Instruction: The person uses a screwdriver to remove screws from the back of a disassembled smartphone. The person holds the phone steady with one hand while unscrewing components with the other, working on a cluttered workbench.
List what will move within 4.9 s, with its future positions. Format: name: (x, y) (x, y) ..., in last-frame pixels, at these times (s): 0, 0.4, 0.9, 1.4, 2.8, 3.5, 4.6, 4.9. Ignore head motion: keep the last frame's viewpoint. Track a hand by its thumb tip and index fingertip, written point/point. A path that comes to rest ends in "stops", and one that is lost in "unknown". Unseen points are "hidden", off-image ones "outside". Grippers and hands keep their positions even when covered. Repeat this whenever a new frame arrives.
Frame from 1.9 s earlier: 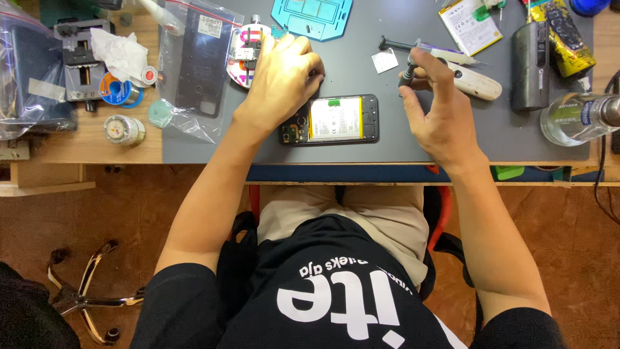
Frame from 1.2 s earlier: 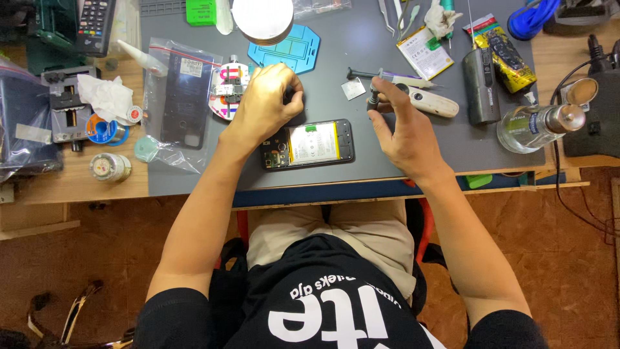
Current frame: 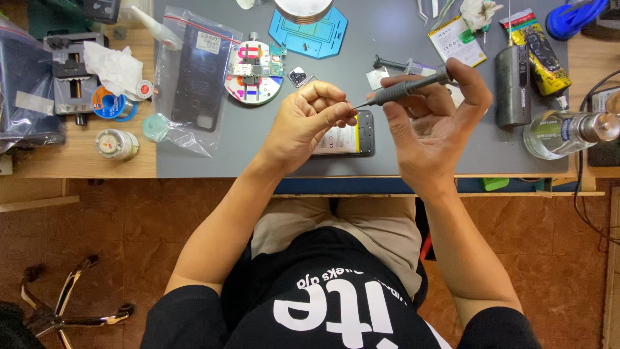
gray precision screwdriver: (407, 87) (400, 95) (392, 112) (385, 119) (391, 120) (385, 123) (417, 92) (388, 90)
left hand: (346, 108)/(341, 99) (350, 110)/(343, 100) (364, 154)/(361, 105) (355, 153)/(359, 106) (353, 154)/(357, 112) (355, 153)/(353, 120) (346, 110)/(332, 107) (323, 114)/(316, 104)
right hand: (388, 103)/(444, 73) (385, 109)/(437, 84) (388, 129)/(409, 97) (377, 131)/(396, 103) (382, 131)/(400, 110) (380, 131)/(393, 109) (411, 104)/(442, 72) (374, 105)/(429, 65)

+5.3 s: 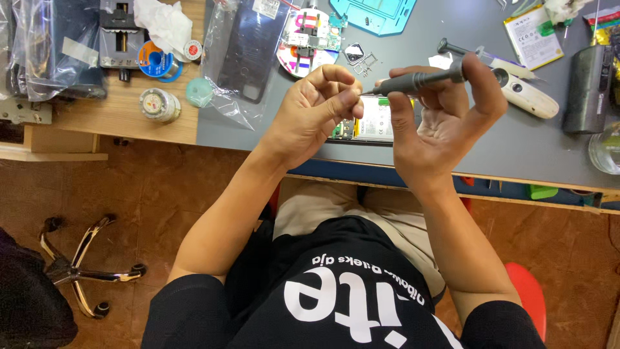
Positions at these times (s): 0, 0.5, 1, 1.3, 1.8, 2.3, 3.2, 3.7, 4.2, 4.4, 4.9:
gray precision screwdriver: (418, 81) (405, 77) (413, 75) (408, 75) (398, 77) (401, 77) (392, 69) (342, 68) (337, 72) (332, 74) (329, 78)
left hand: (354, 94)/(352, 83) (350, 95)/(343, 84) (350, 97)/(341, 84) (348, 94)/(342, 82) (337, 89)/(332, 78) (336, 88)/(331, 78) (344, 104)/(329, 61) (311, 110)/(310, 113) (309, 86)/(302, 90) (308, 73)/(305, 68) (304, 97)/(301, 90)
right hand: (396, 94)/(464, 66) (391, 88)/(455, 60) (399, 89)/(466, 56) (394, 89)/(453, 57) (384, 90)/(444, 64) (386, 89)/(452, 65) (378, 79)/(440, 56) (338, 88)/(351, 48) (336, 90)/(348, 56) (333, 87)/(338, 60) (336, 91)/(331, 63)

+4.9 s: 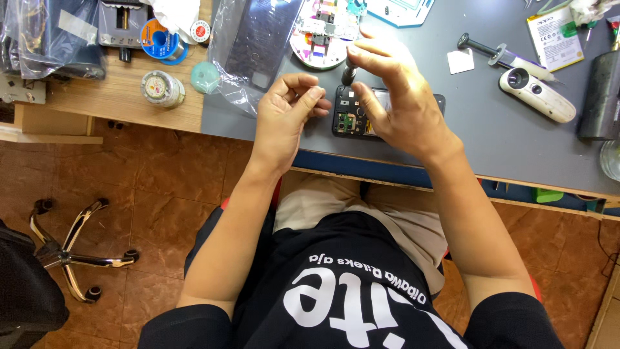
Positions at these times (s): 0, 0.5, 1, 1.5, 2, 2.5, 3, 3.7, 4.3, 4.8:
gray precision screwdriver: (350, 72) (356, 71) (373, 60) (370, 73) (359, 71) (345, 78) (345, 81) (346, 81) (478, 55) (489, 62)
left hand: (319, 90)/(316, 82) (322, 91)/(321, 82) (318, 92)/(317, 80) (322, 96)/(323, 83) (313, 105)/(320, 72) (312, 110)/(328, 81) (312, 109)/(329, 81) (317, 107)/(332, 89) (389, 76)/(388, 71) (382, 50)/(378, 49)
right hand: (355, 85)/(354, 56) (351, 82)/(365, 58) (366, 73)/(400, 37) (363, 89)/(400, 55) (355, 87)/(375, 51) (346, 91)/(355, 60) (354, 90)/(354, 73) (351, 92)/(358, 66) (471, 65)/(518, 38) (481, 73)/(530, 50)

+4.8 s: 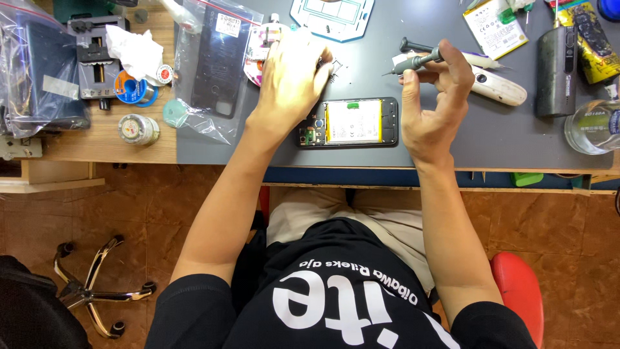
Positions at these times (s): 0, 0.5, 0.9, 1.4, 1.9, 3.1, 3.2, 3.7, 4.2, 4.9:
gray precision screwdriver: (415, 62) (415, 65) (414, 66) (428, 63) (377, 86) (360, 93) (362, 92) (332, 82) (327, 83) (346, 78)
left hand: (329, 65)/(324, 64) (329, 67)/(328, 66) (335, 64)/(327, 69) (333, 75)/(320, 58) (317, 102)/(319, 87) (313, 102)/(317, 85) (312, 101)/(316, 84) (287, 97)/(300, 79) (299, 107)/(310, 95) (317, 107)/(315, 108)
right hand: (413, 73)/(444, 47) (413, 76)/(444, 51) (410, 77)/(442, 52) (424, 73)/(472, 46) (372, 96)/(419, 69) (357, 103)/(400, 83) (357, 102)/(404, 81) (336, 93)/(342, 63) (329, 96)/(339, 64) (344, 92)/(374, 52)

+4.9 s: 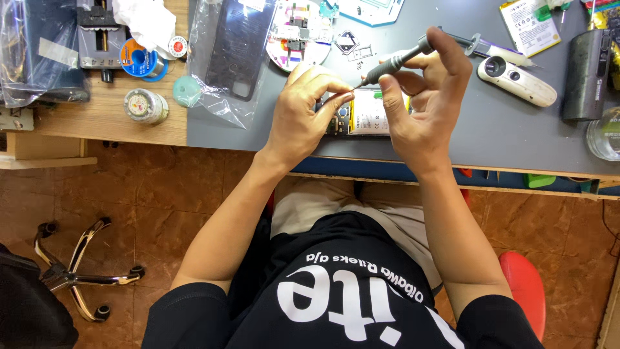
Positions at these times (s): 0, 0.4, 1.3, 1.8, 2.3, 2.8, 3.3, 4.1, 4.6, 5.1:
gray precision screwdriver: (393, 64) (382, 71) (360, 72) (360, 71) (357, 76) (353, 77) (471, 59) (490, 75) (481, 94) (466, 103)
left hand: (353, 94)/(349, 95) (351, 95)/(352, 81) (326, 89)/(340, 75) (324, 89)/(340, 74) (325, 89)/(340, 75) (324, 91)/(339, 77) (340, 81)/(342, 73) (390, 62)/(391, 60) (382, 97)/(378, 88) (387, 100)/(377, 90)
right hand: (387, 79)/(431, 37) (376, 89)/(411, 52) (362, 88)/(371, 55) (361, 88)/(372, 54) (359, 86)/(367, 65) (362, 89)/(358, 65) (464, 70)/(504, 45) (475, 88)/(523, 58) (453, 105)/(546, 83) (433, 107)/(525, 102)

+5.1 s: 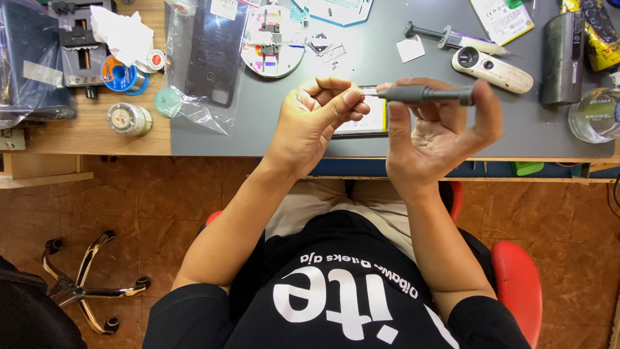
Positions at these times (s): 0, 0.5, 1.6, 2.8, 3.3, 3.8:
gray precision screwdriver: (424, 94) (430, 79) (413, 83) (435, 97) (418, 103) (428, 96)
left hand: (354, 97)/(347, 87) (361, 101)/(357, 98) (371, 133)/(371, 91) (384, 117)/(373, 118) (373, 109)/(371, 116) (352, 93)/(353, 87)
right hand: (397, 101)/(477, 89) (406, 94)/(486, 57) (405, 102)/(435, 65) (421, 109)/(483, 80) (407, 121)/(447, 91) (415, 111)/(463, 81)

